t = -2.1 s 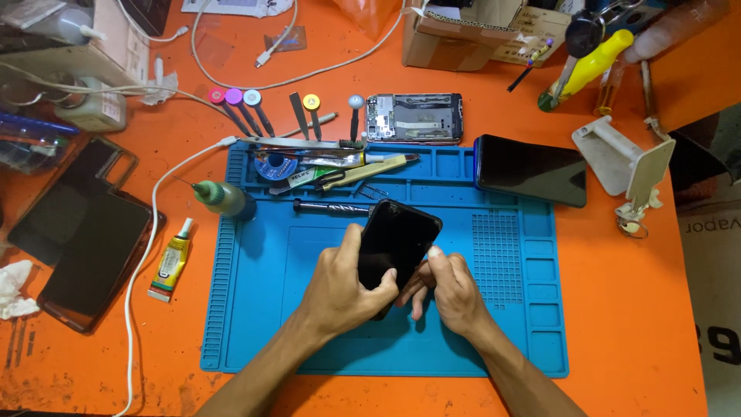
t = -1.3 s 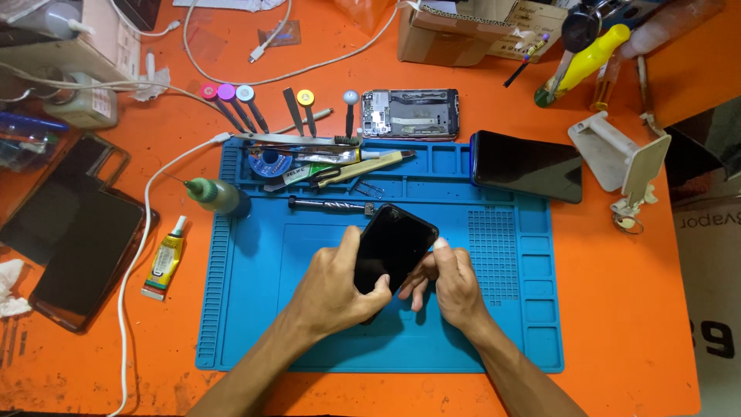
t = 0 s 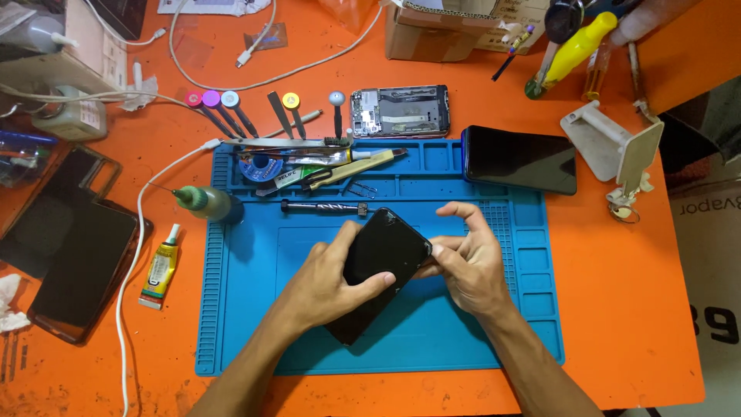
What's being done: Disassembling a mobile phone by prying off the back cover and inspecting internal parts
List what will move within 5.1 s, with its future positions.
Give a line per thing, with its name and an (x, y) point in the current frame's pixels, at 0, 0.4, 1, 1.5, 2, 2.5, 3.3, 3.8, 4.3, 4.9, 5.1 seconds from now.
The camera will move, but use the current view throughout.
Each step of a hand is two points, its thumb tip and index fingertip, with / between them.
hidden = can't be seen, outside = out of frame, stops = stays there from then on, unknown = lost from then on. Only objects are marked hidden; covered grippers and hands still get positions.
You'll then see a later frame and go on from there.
black smartphone body: (376, 273) (368, 277) (382, 277) (383, 270) (377, 259) (369, 261) (368, 280) (375, 272) (373, 274) (362, 280) (363, 283)
left hand: (390, 279)/(375, 243) (372, 287)/(362, 248) (396, 265)/(396, 243) (397, 267)/(386, 240) (386, 260)/(369, 226) (382, 267)/(364, 229) (382, 297)/(368, 251) (398, 319)/(387, 216) (382, 304)/(393, 224) (359, 302)/(393, 248) (354, 304)/(392, 256)
right hand: (430, 249)/(435, 211) (424, 262)/(436, 223) (430, 240)/(421, 210) (439, 231)/(427, 212) (442, 242)/(433, 230) (421, 253)/(416, 246) (415, 261)/(422, 243) (433, 251)/(417, 223) (425, 251)/(413, 235) (423, 261)/(416, 254) (421, 266)/(415, 260)

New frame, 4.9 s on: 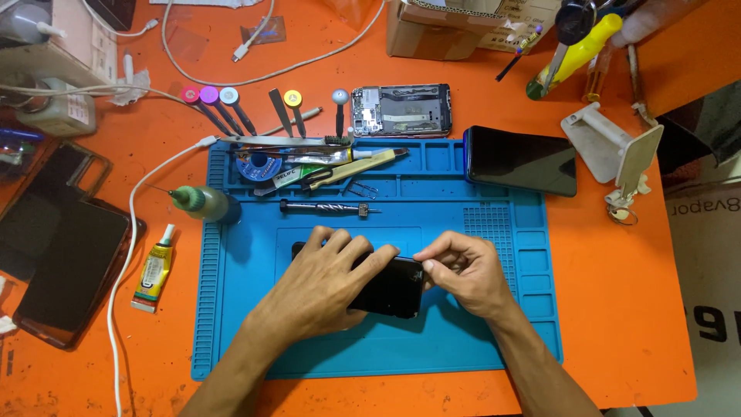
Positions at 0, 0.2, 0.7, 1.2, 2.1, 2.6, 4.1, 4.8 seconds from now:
black smartphone body: (365, 283) (365, 285) (358, 276) (366, 212) (376, 222) (401, 228) (413, 237) (376, 222)
left hand: (361, 304)/(397, 250) (355, 306)/(396, 259) (359, 284)/(398, 274) (346, 240)/(301, 170) (411, 274)/(344, 192) (408, 293)/(362, 200) (404, 308)/(379, 207) (403, 282)/(355, 197)
right hand: (426, 263)/(419, 256) (424, 268)/(418, 262) (420, 290)/(404, 251) (421, 265)/(425, 211) (410, 265)/(406, 245) (424, 253)/(425, 274) (461, 225)/(429, 248) (404, 295)/(399, 234)

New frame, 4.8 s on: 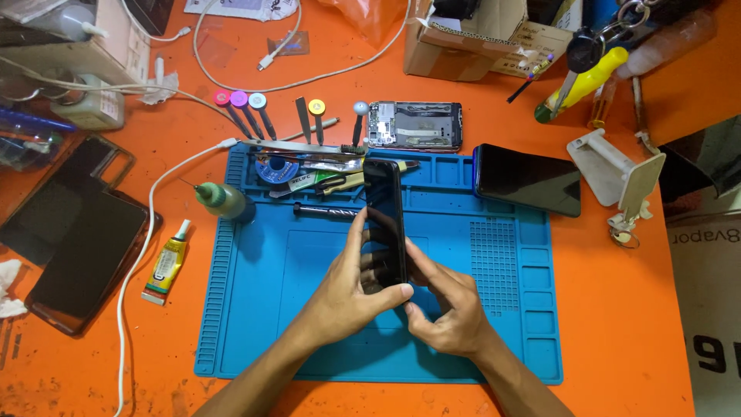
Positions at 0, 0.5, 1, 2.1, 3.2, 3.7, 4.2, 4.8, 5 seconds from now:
black smartphone body: (386, 229) (392, 235) (382, 226) (376, 239) (381, 238) (381, 236) (379, 229) (369, 231) (368, 232)
left hand: (408, 289)/(366, 205) (410, 300)/(375, 209) (410, 286)/(359, 199) (409, 292)/(371, 203) (406, 293)/(349, 188) (407, 292)/(356, 186) (401, 286)/(357, 190) (393, 276)/(368, 193) (393, 277)/(376, 197)
right hand: (409, 302)/(408, 242) (428, 288)/(435, 254) (408, 302)/(420, 254) (404, 304)/(417, 266) (411, 302)/(421, 320) (406, 302)/(419, 314) (399, 298)/(409, 269) (401, 281)/(395, 252) (395, 284)/(396, 253)

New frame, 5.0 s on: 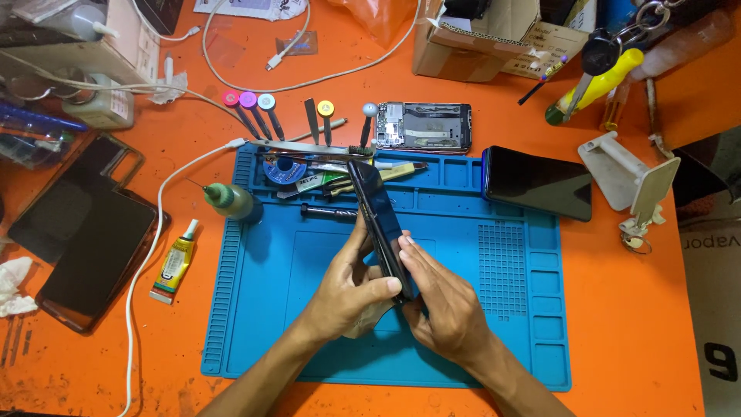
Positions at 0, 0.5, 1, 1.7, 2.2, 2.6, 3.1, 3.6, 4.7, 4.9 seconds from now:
black smartphone body: (375, 234) (377, 236) (382, 229) (393, 233) (390, 238) (398, 236) (423, 238) (422, 243) (430, 260) (430, 258)
black phone back cover: (386, 228) (382, 234) (389, 229) (387, 242) (393, 255) (395, 255) hidden hidden (431, 288) (429, 282)
left hand: (400, 280)/(383, 199) (401, 287)/(392, 205) (393, 266)/(377, 193) (403, 280)/(375, 195) (398, 284)/(376, 197) (413, 290)/(378, 198) (411, 298)/(387, 209) (404, 292)/(386, 215) (391, 298)/(403, 231) (396, 296)/(402, 228)
right hand: (402, 287)/(403, 256) (397, 291)/(403, 258) (406, 278)/(408, 251) (401, 308)/(405, 245) (415, 305)/(411, 244) (409, 306)/(409, 252) (444, 274)/(451, 235) (479, 245)/(481, 214) (457, 240)/(457, 237) (457, 241)/(459, 229)

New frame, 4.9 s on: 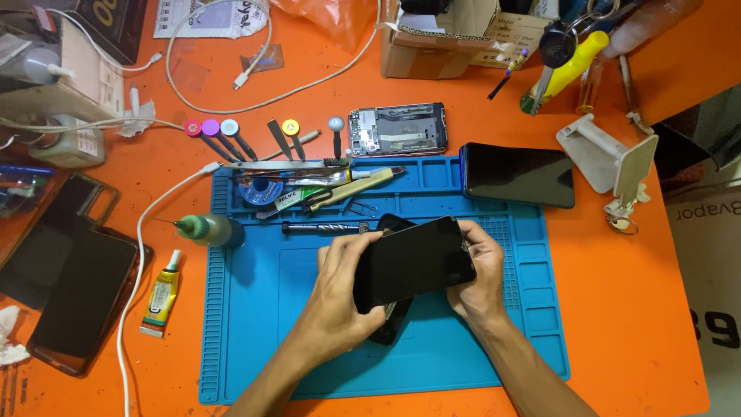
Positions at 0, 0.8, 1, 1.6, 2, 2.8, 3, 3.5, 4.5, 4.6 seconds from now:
black smartphone body: (413, 263) (373, 238) (378, 229) (368, 228) (384, 232) (421, 252) (428, 249) (445, 238) (429, 245) (427, 247)
black phone back cover: (391, 307) (410, 258) (416, 257) (461, 286) (493, 281) stops
small crumpled beige cloth: (360, 324) (360, 324) (360, 324) (360, 324) (360, 324) (370, 329) (373, 324) (380, 311) (347, 294) (347, 294)
left hand: (383, 305)/(382, 236) (374, 284)/(359, 222) (364, 272)/(369, 227) (340, 251)/(377, 231) (357, 256)/(389, 242) (385, 278)/(387, 277) (389, 293)/(381, 273) (395, 325)/(388, 274) (311, 250)/(322, 228) (313, 251)/(323, 236)
right hand: (439, 243)/(441, 230) (456, 227)/(455, 210) (465, 224)/(463, 207) (475, 232)/(453, 212) (453, 245)/(442, 218) (445, 247)/(421, 225) (448, 248)/(427, 224) (469, 234)/(443, 209) (443, 245)/(431, 228) (445, 245)/(431, 229)

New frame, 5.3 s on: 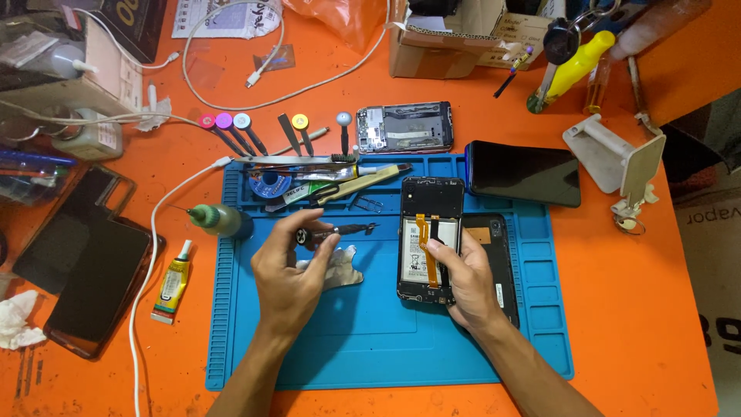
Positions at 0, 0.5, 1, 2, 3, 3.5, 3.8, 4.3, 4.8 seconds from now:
black smartphone body: (430, 241) (430, 241) (420, 255) (415, 259) (410, 263) (409, 280) (402, 288) (400, 290) (408, 289)
black phone back cover: (492, 272) (492, 272) (492, 272) (492, 272) (492, 272) (492, 272) (492, 272) (498, 267) (540, 262)
dark precision screwdriver: (331, 233) (350, 238) (333, 227) (349, 232) (325, 225) (359, 238) (353, 243) (350, 244) (360, 249)
left hand: (336, 234)/(322, 209) (361, 246)/(349, 211) (348, 233)/(292, 196) (363, 234)/(339, 204) (339, 231)/(301, 190) (375, 245)/(382, 233) (373, 248)/(378, 262) (376, 246)/(381, 252) (376, 251)/(377, 258)
right hand: (431, 243)/(428, 228) (429, 243)/(426, 228) (422, 260)/(424, 219) (418, 266)/(415, 228) (408, 269)/(407, 226) (410, 273)/(404, 230) (399, 281)/(390, 244) (456, 282)/(499, 240) (508, 287)/(503, 235)

